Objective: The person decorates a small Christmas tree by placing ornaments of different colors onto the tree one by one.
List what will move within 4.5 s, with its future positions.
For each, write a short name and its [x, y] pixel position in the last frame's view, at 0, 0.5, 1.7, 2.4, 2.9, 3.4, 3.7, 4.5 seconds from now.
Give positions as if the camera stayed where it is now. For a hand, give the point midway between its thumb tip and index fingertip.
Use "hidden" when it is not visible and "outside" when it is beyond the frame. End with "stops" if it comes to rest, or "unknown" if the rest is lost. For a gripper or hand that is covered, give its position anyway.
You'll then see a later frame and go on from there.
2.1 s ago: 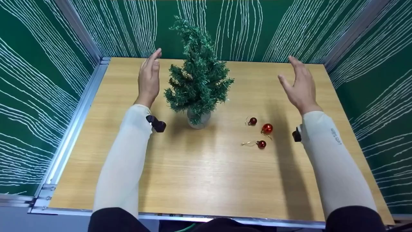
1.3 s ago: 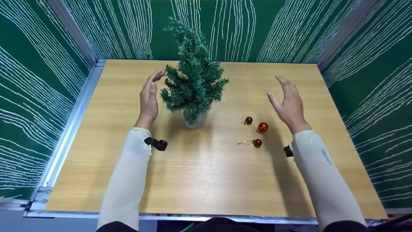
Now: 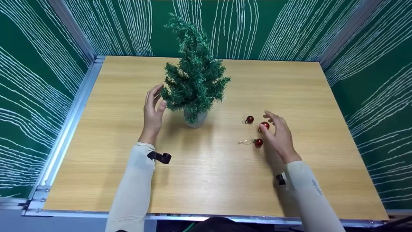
left hand: [172, 91] [173, 96] [183, 113] [203, 121] [203, 120] [200, 119] [198, 119] [196, 118]
right hand: [271, 117] [267, 129] [265, 140] stops

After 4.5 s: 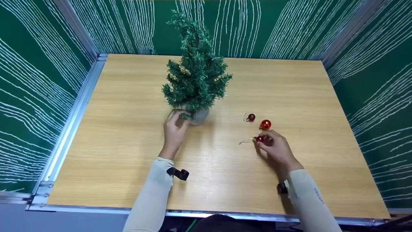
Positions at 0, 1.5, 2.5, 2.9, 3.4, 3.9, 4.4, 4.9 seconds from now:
small red ball ornament: [260, 139] [258, 132] [255, 125] [254, 123] [251, 123] [247, 123] [244, 122] [241, 123]
left hand: [197, 115] [189, 114] [187, 112] [187, 111] [187, 112] [183, 114] [218, 129] [234, 128]
right hand: [266, 139] [265, 132] [262, 124] [261, 122] [258, 122] [254, 121] [251, 121] [249, 122]

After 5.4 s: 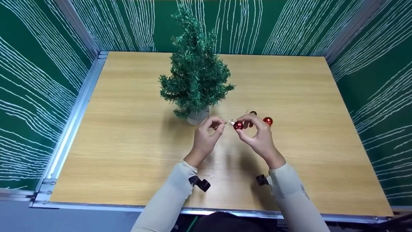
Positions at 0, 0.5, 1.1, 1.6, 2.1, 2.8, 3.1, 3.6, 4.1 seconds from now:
small red ball ornament: [238, 126] [228, 132] [222, 134] [220, 134] [221, 133] [212, 127] [211, 121] [202, 113] [201, 112]
left hand: [232, 123] [231, 121] [232, 122] [232, 122] [231, 122] [221, 114] [216, 106] [205, 97] [200, 93]
right hand: [245, 124] [236, 131] [231, 132] [233, 126] [233, 122] [228, 116] [224, 110] [215, 103] [211, 98]

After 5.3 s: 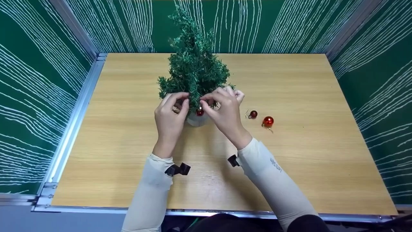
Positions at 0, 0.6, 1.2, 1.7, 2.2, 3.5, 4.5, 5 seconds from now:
small red ball ornament: [200, 111] [179, 116] stops
left hand: [196, 95] [183, 104] [185, 116] [194, 116] [193, 116] [186, 114] [182, 113] [179, 112]
right hand: [210, 99] [241, 98] [278, 107] [277, 115] [277, 119] stops

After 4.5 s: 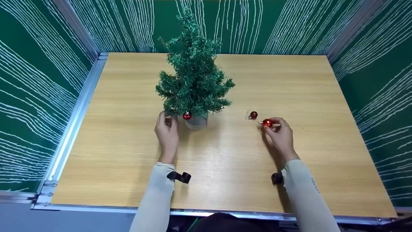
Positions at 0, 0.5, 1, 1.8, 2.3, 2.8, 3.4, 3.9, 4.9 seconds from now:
larger shiny red ball ornament: [267, 124] [267, 122] [263, 123] [258, 121] [257, 118] [255, 117] [249, 118] [239, 121] [229, 123]
left hand: [183, 113] [180, 112] [178, 109] [176, 112] [175, 114] [175, 118] [176, 119] [185, 123] [225, 126]
right hand: [276, 122] [275, 121] [271, 122] [267, 119] [266, 116] [264, 116] [259, 116] [249, 119] [239, 121]

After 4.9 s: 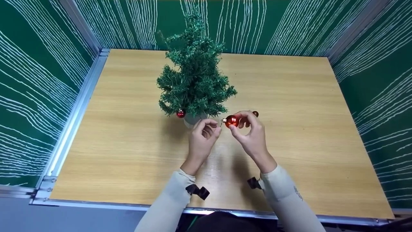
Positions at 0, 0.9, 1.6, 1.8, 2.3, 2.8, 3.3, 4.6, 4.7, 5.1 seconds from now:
larger shiny red ball ornament: [232, 121] [229, 123] [218, 129] [216, 130] [214, 135] [215, 136] [214, 135] [212, 127] [207, 127] [210, 122]
left hand: [227, 125] [217, 123] [216, 119] [219, 119] [224, 122] [225, 123] [224, 122] [216, 114] [215, 112] [214, 106]
right hand: [241, 120] [238, 122] [228, 129] [226, 130] [225, 128] [225, 125] [224, 125] [222, 114] [221, 112] [216, 108]

